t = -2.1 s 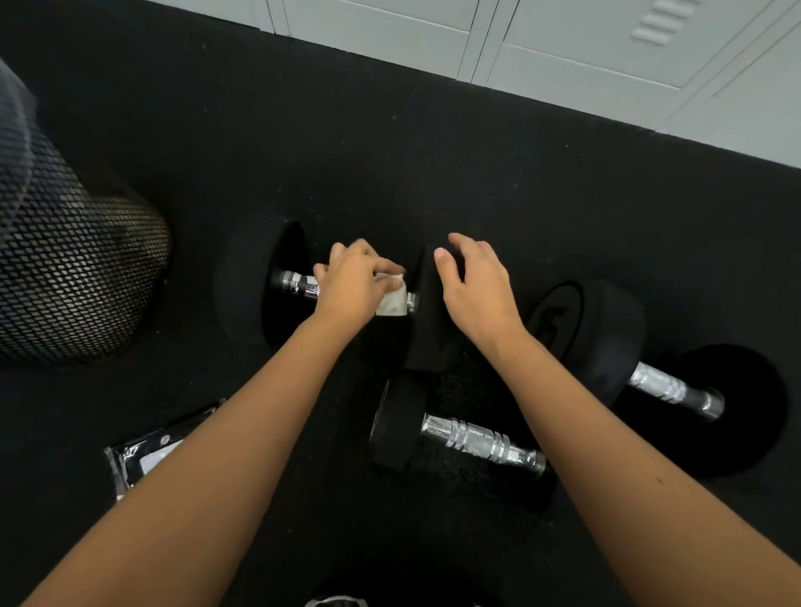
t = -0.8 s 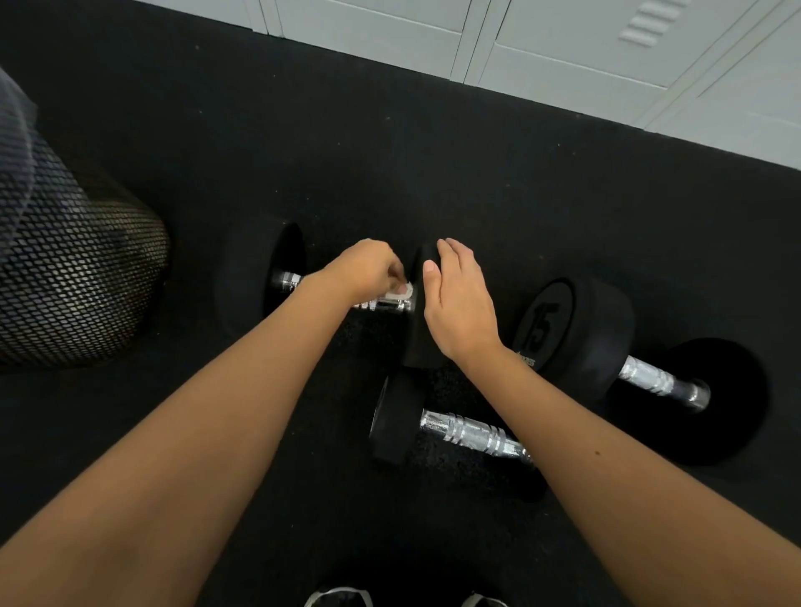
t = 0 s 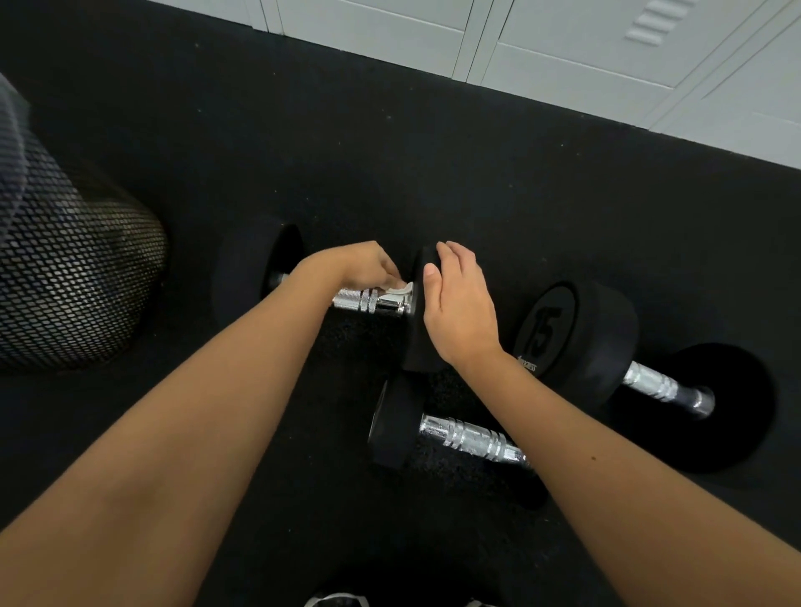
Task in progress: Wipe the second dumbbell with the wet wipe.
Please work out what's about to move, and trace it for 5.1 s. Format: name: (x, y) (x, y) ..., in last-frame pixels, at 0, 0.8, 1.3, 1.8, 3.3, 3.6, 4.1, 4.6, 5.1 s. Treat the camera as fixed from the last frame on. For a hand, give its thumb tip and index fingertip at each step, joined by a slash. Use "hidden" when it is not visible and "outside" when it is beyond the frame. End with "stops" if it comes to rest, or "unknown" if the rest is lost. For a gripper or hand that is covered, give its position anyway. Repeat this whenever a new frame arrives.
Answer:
left hand: (404, 285)/(401, 287) (399, 288)/(404, 286) (392, 290)/(402, 282) (377, 310)/(387, 291) (384, 312)/(397, 298) (381, 322)/(396, 307) (400, 292)/(401, 289) (391, 288)/(393, 289) (402, 289)/(403, 289)

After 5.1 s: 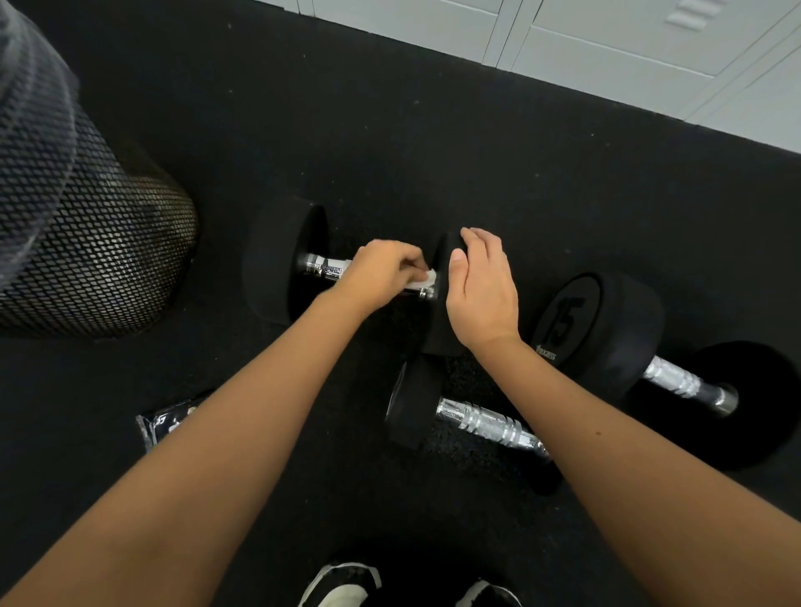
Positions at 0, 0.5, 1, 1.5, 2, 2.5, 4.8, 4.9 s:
white wet wipe: (423, 279) (423, 278) (418, 292) (403, 303) (405, 299) (404, 300) hidden (395, 299)
left hand: (425, 273)/(426, 273) (428, 271)/(427, 274) (408, 300)/(413, 299) (401, 307)/(399, 302) (400, 302)/(413, 296) (404, 300)/(414, 293) unknown

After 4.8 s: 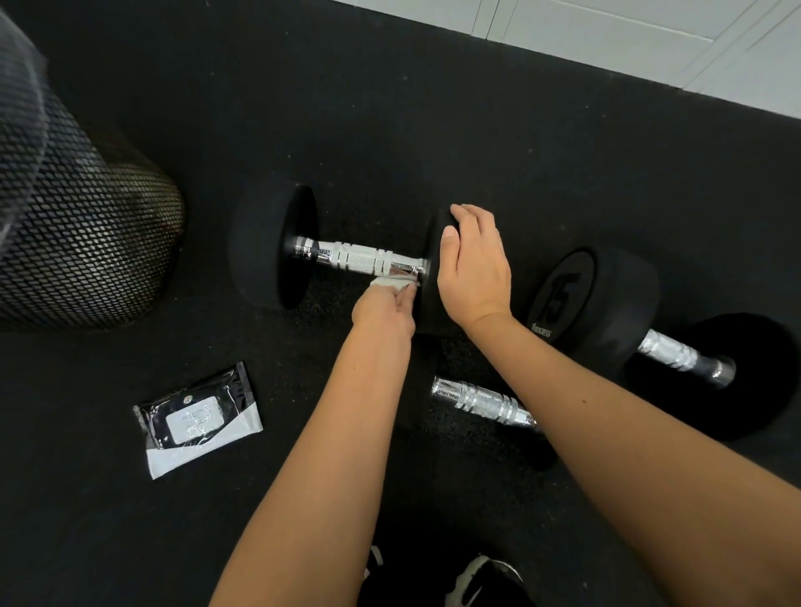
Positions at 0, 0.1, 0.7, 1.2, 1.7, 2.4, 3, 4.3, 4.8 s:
white wet wipe: hidden (387, 280) (389, 285) (317, 223) (348, 242) (417, 256) (417, 257) hidden (352, 276)

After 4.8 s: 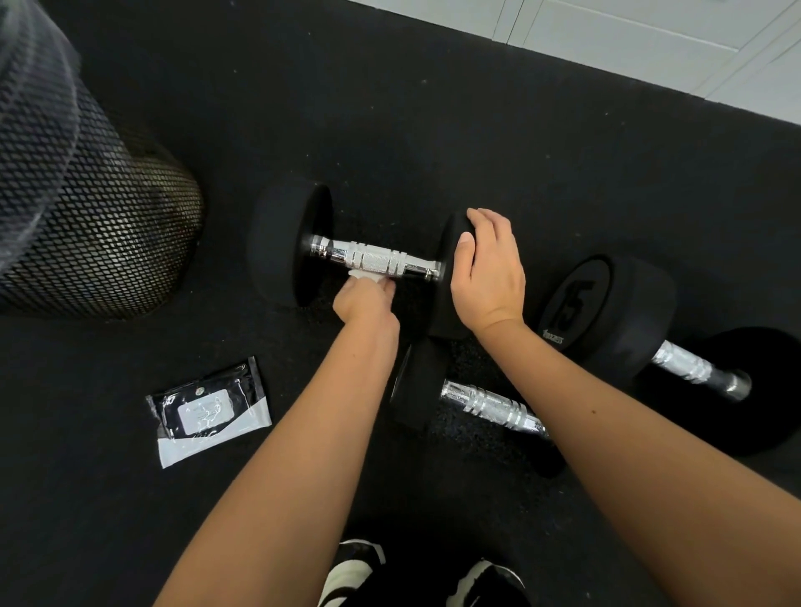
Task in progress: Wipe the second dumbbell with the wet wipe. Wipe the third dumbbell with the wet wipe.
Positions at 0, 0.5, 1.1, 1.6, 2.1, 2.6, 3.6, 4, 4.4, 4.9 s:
white wet wipe: (365, 275) (411, 287) (458, 276) (506, 377) (448, 376) (454, 375) (450, 376) (450, 374) (453, 380) (447, 370)
left hand: (371, 284)/(373, 277) (398, 302)/(405, 287) (437, 275)/(450, 259) (436, 349)/(400, 338) (431, 344)/(403, 334) stops
right hand: (467, 232)/(471, 208) (467, 231)/(473, 207) (486, 254)/(475, 265) (523, 380)/(514, 360) (465, 399)/(443, 369) (485, 408)/(451, 373) (473, 396)/(446, 362) (469, 406)/(447, 365) (462, 415)/(439, 370) (465, 399)/(438, 373)

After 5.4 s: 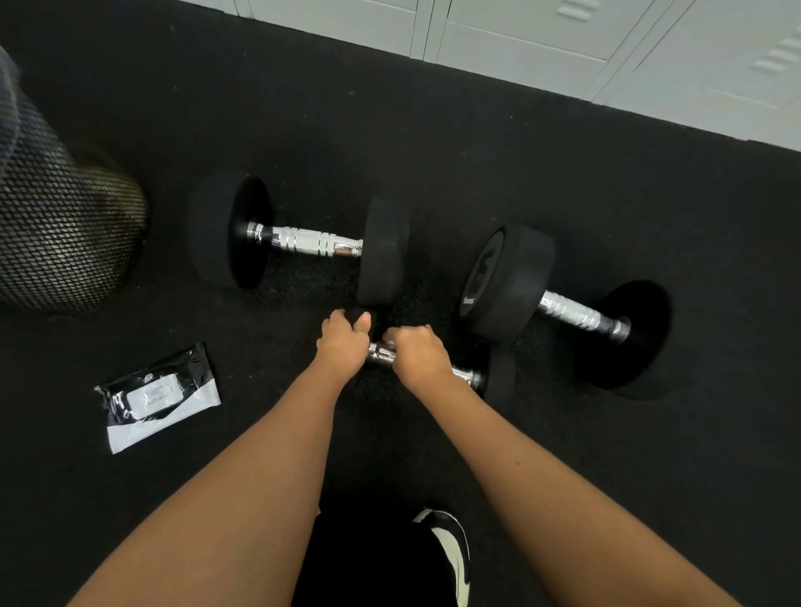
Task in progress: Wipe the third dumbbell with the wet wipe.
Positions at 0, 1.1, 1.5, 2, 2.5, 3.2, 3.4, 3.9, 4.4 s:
right hand: (404, 350)/(387, 335) (393, 345)/(378, 336) (395, 393)/(370, 358) (405, 394)/(381, 356) (403, 407)/(377, 367) (405, 359)/(381, 335) (421, 376)/(392, 341) (416, 395)/(386, 362) (402, 399)/(375, 368)

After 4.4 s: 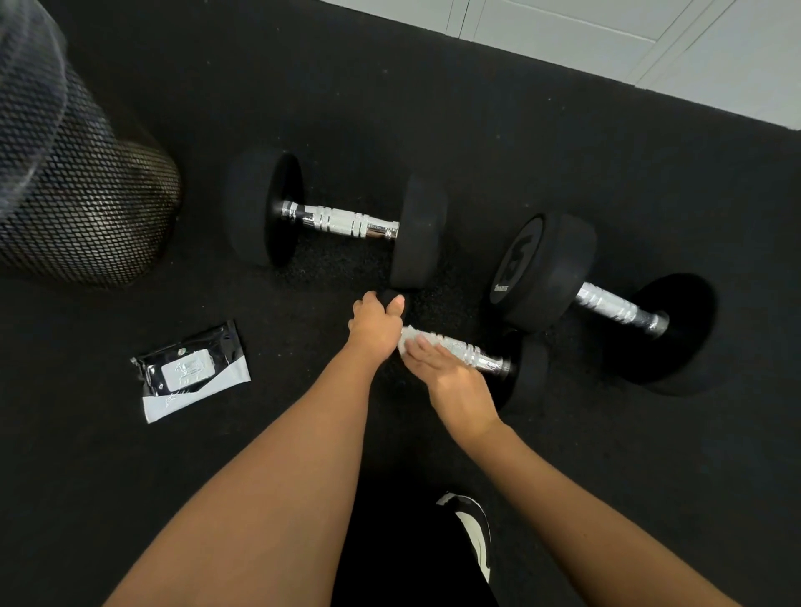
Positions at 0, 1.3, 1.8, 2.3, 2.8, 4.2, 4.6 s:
white wet wipe: (408, 339) (415, 346) (409, 354) (407, 350) (407, 348) (413, 318) (413, 321)
right hand: (429, 384)/(404, 352) (432, 342)/(422, 354) (409, 362)/(412, 350) (410, 353)/(412, 338) (410, 353)/(411, 336) (421, 369)/(407, 336) (426, 365)/(411, 338)

